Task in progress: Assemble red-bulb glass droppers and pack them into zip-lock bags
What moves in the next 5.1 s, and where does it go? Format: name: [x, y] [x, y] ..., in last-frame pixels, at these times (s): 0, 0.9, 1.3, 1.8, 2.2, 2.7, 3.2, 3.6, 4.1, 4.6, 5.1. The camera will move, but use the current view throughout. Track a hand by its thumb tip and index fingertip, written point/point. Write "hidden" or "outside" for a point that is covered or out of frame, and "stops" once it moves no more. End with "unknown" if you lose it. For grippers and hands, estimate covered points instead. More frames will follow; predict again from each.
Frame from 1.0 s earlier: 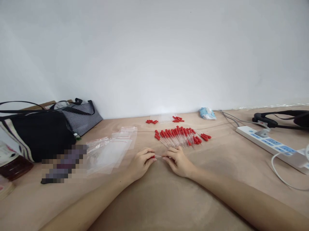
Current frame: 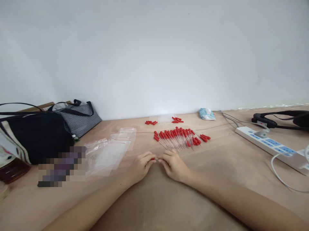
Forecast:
red-bulb glass dropper: [156, 160] [153, 138] stops
clear zip-lock bag: [110, 155] [110, 155] [109, 152] [110, 154] [150, 170] [150, 170] [157, 170] [156, 168] [157, 171] [158, 169] [159, 169]
red-bulb glass dropper: hidden hidden hidden hidden hidden [166, 136] [185, 151] [172, 163] [163, 172] [166, 168] [166, 168]
red-bulb glass dropper: hidden hidden hidden hidden hidden hidden hidden hidden hidden [171, 136] [183, 138]
left hand: [155, 159]/[156, 160] [155, 136]/[152, 133] [121, 150]/[118, 147] [120, 152]/[124, 148] [151, 179]/[157, 165] [148, 181]/[154, 167] [156, 179]/[160, 162] [156, 179]/[160, 162] [159, 180]/[166, 167] [146, 178]/[152, 173] [146, 177]/[154, 172]
right hand: [161, 159]/[157, 162] [172, 160]/[167, 155] [170, 161]/[166, 160] [171, 160]/[167, 159] [163, 142]/[161, 142] [166, 139]/[163, 138] [184, 149]/[189, 143] [178, 160]/[177, 157] [171, 169]/[171, 174] [169, 140]/[169, 137] [180, 137]/[183, 127]

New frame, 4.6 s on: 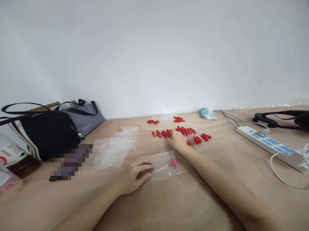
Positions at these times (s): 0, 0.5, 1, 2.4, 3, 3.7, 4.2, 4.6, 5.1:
red-bulb glass dropper: [172, 135] [184, 136] [183, 150] [166, 166] [166, 166] hidden hidden hidden hidden
red-bulb glass dropper: hidden hidden hidden [170, 134] [184, 137] [168, 162] [165, 165] stops
red-bulb glass dropper: hidden hidden hidden hidden hidden hidden hidden [160, 135] [188, 146]
left hand: [150, 174]/[155, 169] [150, 173]/[157, 169] [151, 173]/[155, 161] [151, 173]/[158, 166] [151, 175]/[158, 166] [151, 175]/[156, 162] stops
right hand: [171, 138]/[171, 136] [182, 136]/[184, 126] [186, 145]/[188, 144] [169, 136]/[169, 135] [183, 132]/[183, 126] [175, 161]/[177, 164] [165, 138]/[164, 137] [164, 139]/[161, 134] [188, 143]/[194, 138]

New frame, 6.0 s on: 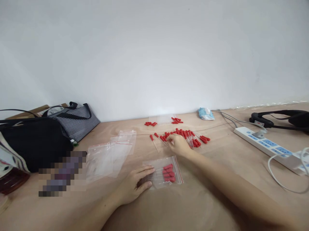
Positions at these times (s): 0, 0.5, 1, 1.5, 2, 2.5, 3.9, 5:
red-bulb glass dropper: [159, 139] [160, 133] [189, 151] [167, 164] [163, 165] [163, 165] hidden hidden
red-bulb glass dropper: hidden hidden hidden hidden [173, 136] [174, 131] [169, 163] [171, 161]
right hand: [169, 142]/[167, 143] [159, 129]/[161, 129] [193, 146]/[195, 143] [172, 161]/[173, 162] [169, 135]/[170, 134] [174, 122]/[175, 125] [169, 163]/[170, 165] [168, 161]/[171, 164]

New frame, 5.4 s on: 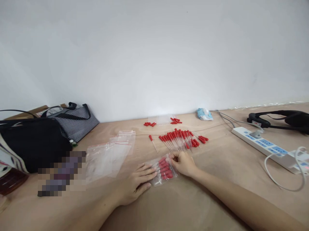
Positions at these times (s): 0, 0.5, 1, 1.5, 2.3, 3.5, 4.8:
clear zip-lock bag: [159, 171] [160, 172] [155, 171] [142, 145] stops
clear zip-lock bag: hidden hidden [101, 161] [101, 161] [103, 158] [159, 170] [167, 171]
red-bulb glass dropper: [170, 160] [172, 157] [175, 152] [180, 159] [180, 162] [180, 155] [169, 174]
left hand: [150, 184]/[160, 174] [150, 186]/[160, 175] [146, 185]/[154, 173] [147, 152]/[144, 148] [104, 155]/[106, 159] [159, 182]/[166, 166] [155, 183]/[162, 173]
right hand: [169, 161]/[171, 165] [172, 159]/[172, 161] [180, 147]/[182, 148] [179, 145]/[179, 146] [176, 148]/[176, 149] [187, 148]/[187, 147] [166, 144]/[165, 145]

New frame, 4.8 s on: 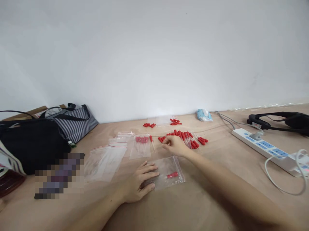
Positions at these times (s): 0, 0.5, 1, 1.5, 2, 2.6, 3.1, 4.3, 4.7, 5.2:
red-bulb glass dropper: [153, 143] [164, 138] [187, 153] [170, 173] [168, 172] hidden hidden hidden hidden hidden
red-bulb glass dropper: hidden hidden hidden hidden [169, 136] [186, 153] [169, 167] [165, 169] [165, 169] hidden
red-bulb glass dropper: hidden hidden hidden hidden hidden hidden hidden [195, 152] [182, 156] [167, 165]
left hand: [153, 186]/[161, 175] [154, 186]/[161, 176] [154, 186]/[162, 174] [154, 186]/[161, 172] [154, 187]/[161, 173] [154, 186]/[160, 170] [154, 187]/[161, 169] [154, 187]/[161, 172] [154, 186]/[160, 169] [153, 186]/[161, 168]
right hand: [165, 146]/[164, 146] [164, 140]/[163, 130] [186, 152]/[192, 145] [177, 159]/[178, 166] [167, 133]/[168, 135] [193, 145]/[192, 149] [175, 166]/[176, 166] [200, 144]/[201, 148] [188, 150]/[190, 152] [170, 163]/[172, 165]

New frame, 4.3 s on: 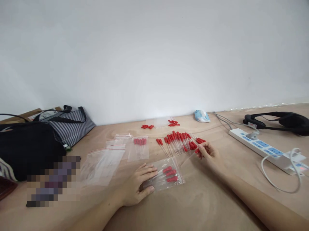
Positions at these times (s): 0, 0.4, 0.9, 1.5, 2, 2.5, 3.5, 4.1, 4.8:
clear zip-lock bag: [164, 175] [164, 174] [163, 174] [164, 175] [164, 175] [164, 175] [164, 177] [134, 152] [132, 153]
red-bulb glass dropper: [194, 153] [181, 158] [166, 167] hidden hidden hidden hidden hidden hidden
red-bulb glass dropper: hidden hidden hidden [176, 133] [187, 152] [175, 168] hidden hidden hidden
left hand: [153, 190]/[160, 174] [153, 189]/[160, 171] [152, 189]/[160, 171] [153, 191]/[162, 178] [152, 189]/[162, 176] [153, 189]/[162, 171] [166, 170]/[165, 160] [129, 147]/[122, 141] [92, 163]/[96, 164]
right hand: [199, 145]/[200, 148] [186, 151]/[188, 153] [169, 165]/[171, 167] [174, 129]/[175, 131] [196, 142]/[196, 146] [181, 163]/[182, 164] [180, 162]/[179, 166] [181, 163]/[178, 165] [162, 145]/[165, 145]

